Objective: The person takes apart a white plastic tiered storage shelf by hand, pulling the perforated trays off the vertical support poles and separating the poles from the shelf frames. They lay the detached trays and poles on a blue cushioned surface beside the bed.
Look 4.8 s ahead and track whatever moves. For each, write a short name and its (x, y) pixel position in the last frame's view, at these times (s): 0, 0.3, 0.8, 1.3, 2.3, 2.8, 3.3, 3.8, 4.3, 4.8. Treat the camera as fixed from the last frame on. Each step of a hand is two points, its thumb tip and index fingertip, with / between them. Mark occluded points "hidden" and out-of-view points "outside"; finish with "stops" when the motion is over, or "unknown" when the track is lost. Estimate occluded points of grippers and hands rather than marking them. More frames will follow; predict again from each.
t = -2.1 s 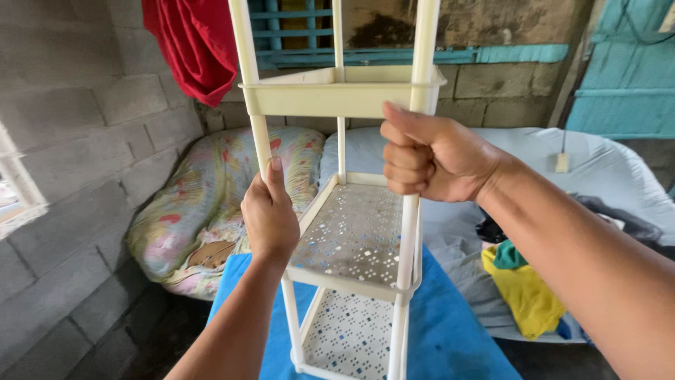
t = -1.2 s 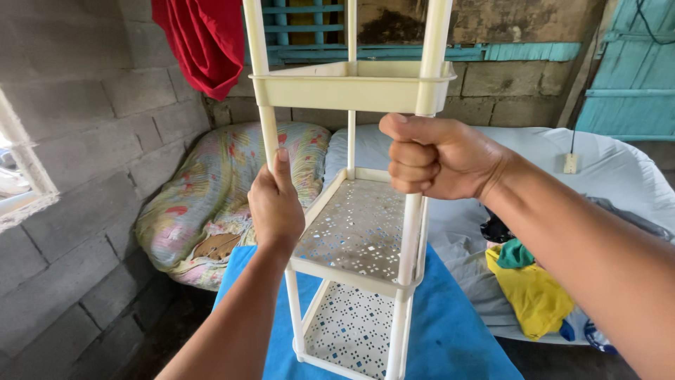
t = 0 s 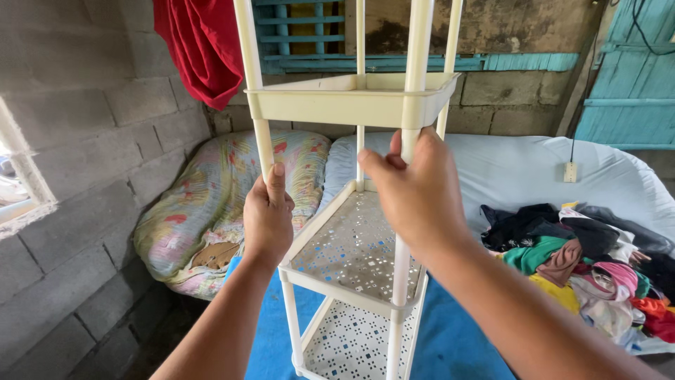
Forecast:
white plastic two-tray shelf section: (354, 91) (358, 92) (360, 91) (354, 85) (356, 90) (357, 85) (344, 90) (342, 102) (316, 113) (315, 100)
white plastic shelf section with protruding poles: (353, 248) (360, 249) (357, 248) (358, 247) (361, 252) (361, 250) (353, 250) (365, 244) (368, 257) (377, 248)
left hand: (279, 165)/(288, 195) (284, 166)/(294, 194) (287, 163)/(296, 187) (281, 156)/(288, 158) (283, 159)/(294, 180) (281, 161)/(294, 184) (273, 166)/(282, 195) (286, 157)/(253, 157) (365, 88)/(371, 111) (364, 77)/(370, 99)
right hand: (366, 156)/(392, 161) (401, 119)/(429, 160) (457, 110)/(436, 137) (444, 110)/(412, 144) (431, 111)/(414, 123) (433, 113)/(402, 129) (424, 127)/(393, 140) (398, 126)/(389, 148) (421, 137)/(398, 161) (448, 117)/(403, 139)

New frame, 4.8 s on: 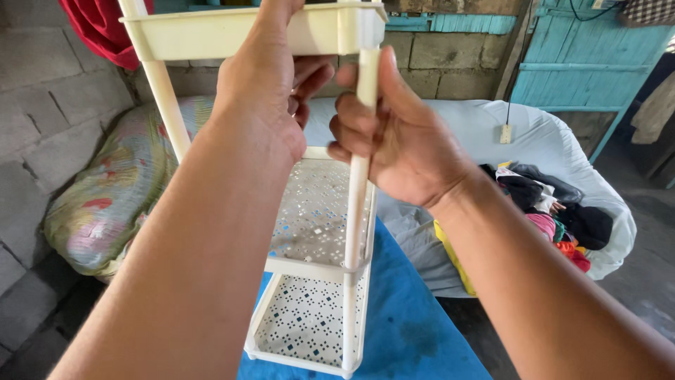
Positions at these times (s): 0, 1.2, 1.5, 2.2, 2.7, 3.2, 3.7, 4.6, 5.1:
white plastic two-tray shelf section: (227, 32) (302, 27) (286, 29) (172, 26) (189, 21) (218, 21) (209, 22) (355, 49) (351, 41)
white plastic shelf section with protruding poles: (316, 216) (313, 186) (236, 177) (157, 172) (262, 209) (292, 216) (305, 218) (179, 200) (176, 194)
left hand: outside/(301, 35) (253, 69)/(269, 87) (219, 15)/(280, 67) outside/(278, 23) outside/(307, 27) outside/(321, 36) outside/(316, 31) (310, 19)/(329, 43) (321, 20)/(330, 35)
right hand: (393, 49)/(340, 78) (388, 108)/(414, 77) (243, 83)/(266, 78) (298, 41)/(296, 76) (353, 51)/(308, 79) (369, 79)/(342, 97) (318, 99)/(339, 100) (301, 83)/(303, 78) (308, 77)/(315, 58)

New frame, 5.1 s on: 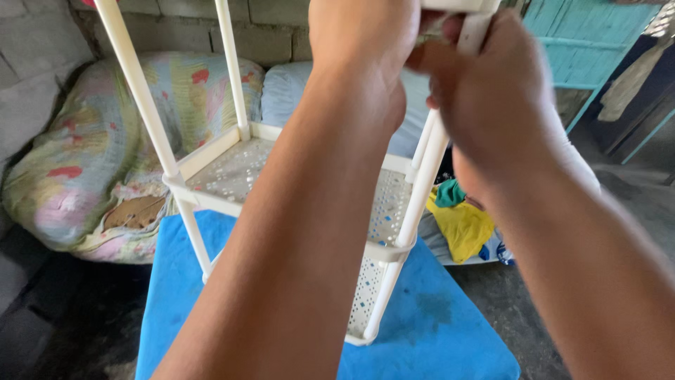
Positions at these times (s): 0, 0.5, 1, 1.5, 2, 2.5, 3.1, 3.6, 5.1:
white plastic two-tray shelf section: (443, 4) outside outside outside outside outside outside outside outside
white plastic shelf section with protruding poles: (243, 179) (245, 176) (309, 184) (303, 179) (311, 237) (268, 210) (257, 196) (271, 197) (235, 209)
left hand: outside outside (149, 9)/outside (166, 64)/(164, 68) (345, 50)/(315, 35) outside outside outside outside
right hand: (410, 46)/(422, 24) (419, 45)/(426, 39) (451, 59)/(477, 56) (421, 50)/(454, 29) (379, 75)/(339, 82) (282, 90)/(331, 129) (292, 45)/(326, 107) (271, 43)/(332, 48) (278, 2)/(307, 62)

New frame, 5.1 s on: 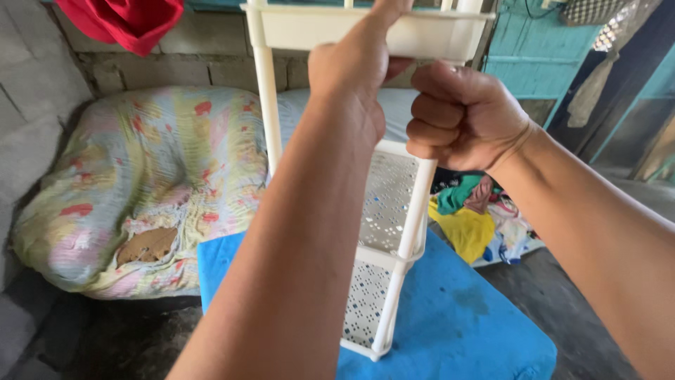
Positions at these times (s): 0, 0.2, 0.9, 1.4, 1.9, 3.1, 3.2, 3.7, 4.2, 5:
white plastic two-tray shelf section: (337, 26) (328, 22) (345, 30) (347, 27) (349, 30) (331, 30) (341, 29) (335, 30) (317, 33) (325, 32)
white plastic shelf section with protruding poles: (382, 206) (374, 201) (386, 204) (396, 203) (399, 201) (368, 196) (369, 191) (378, 189) (357, 183) (363, 184)
left hand: outside/(387, 35) outside/(374, 33) (405, 3)/(393, 42) outside/(399, 32) outside/(396, 36) (426, 73)/(423, 75) (390, 36)/(396, 46) (409, 2)/(409, 30) outside/(388, 28) outside/(393, 27)
right hand: (432, 55)/(449, 93) (396, 75)/(398, 83) (439, 63)/(445, 91) (412, 76)/(436, 72) (447, 70)/(467, 93) (465, 79)/(479, 65) (447, 93)/(447, 80) (402, 106)/(426, 109) (379, 93)/(405, 100) (403, 85)/(412, 83)

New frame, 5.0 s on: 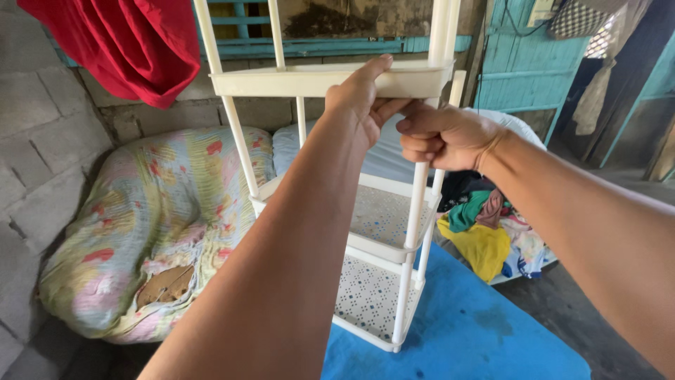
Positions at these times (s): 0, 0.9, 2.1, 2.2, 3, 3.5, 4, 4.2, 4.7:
white plastic two-tray shelf section: (327, 78) (325, 70) (166, 98) (109, 143) (271, 312) (260, 318) stops
white plastic shelf section with protruding poles: (374, 216) (361, 215) (375, 215) (380, 211) (397, 216) (396, 225) (490, 237) (523, 227) (530, 218)
left hand: (389, 46)/(389, 71) (370, 47)/(375, 71) (93, 185)/(130, 170) (81, 268)/(111, 257) outside (196, 365)/outside (271, 308)/(266, 282) (469, 287)/(446, 255) (532, 279)/(455, 266)
right hand: (403, 123)/(411, 121) (379, 114)/(387, 121) (491, 77)/(491, 104) (508, 77)/(505, 105) (500, 91)/(499, 114) (482, 189)/(462, 172) (506, 208)/(495, 185) (589, 220)/(560, 208) (668, 152)/(670, 180)

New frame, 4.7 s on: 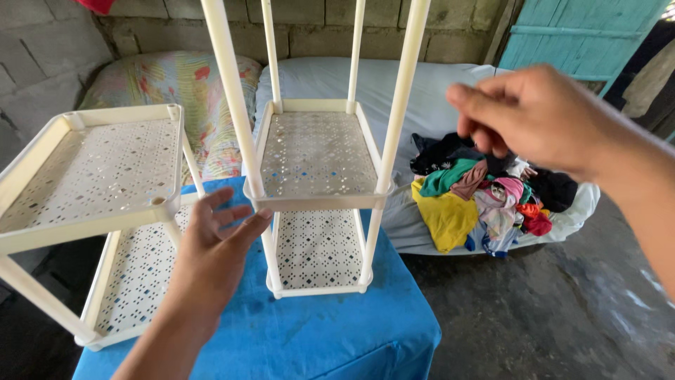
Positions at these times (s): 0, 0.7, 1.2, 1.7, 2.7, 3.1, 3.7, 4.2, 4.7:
white plastic shelf section with protruding poles: (319, 158) (285, 110) (258, 121) (259, 120) (261, 125) (261, 123) (258, 121) stops
left hand: (266, 212)/(232, 193) (256, 142)/(226, 122) (240, 157)/(209, 139) stops
right hand: (455, 101)/(469, 139) outside (325, 2)/(368, 8) (331, 8)/(353, 8) (349, 10)/outside (339, 3)/outside (321, 16)/outside (327, 17)/outside (323, 29)/(323, 20)

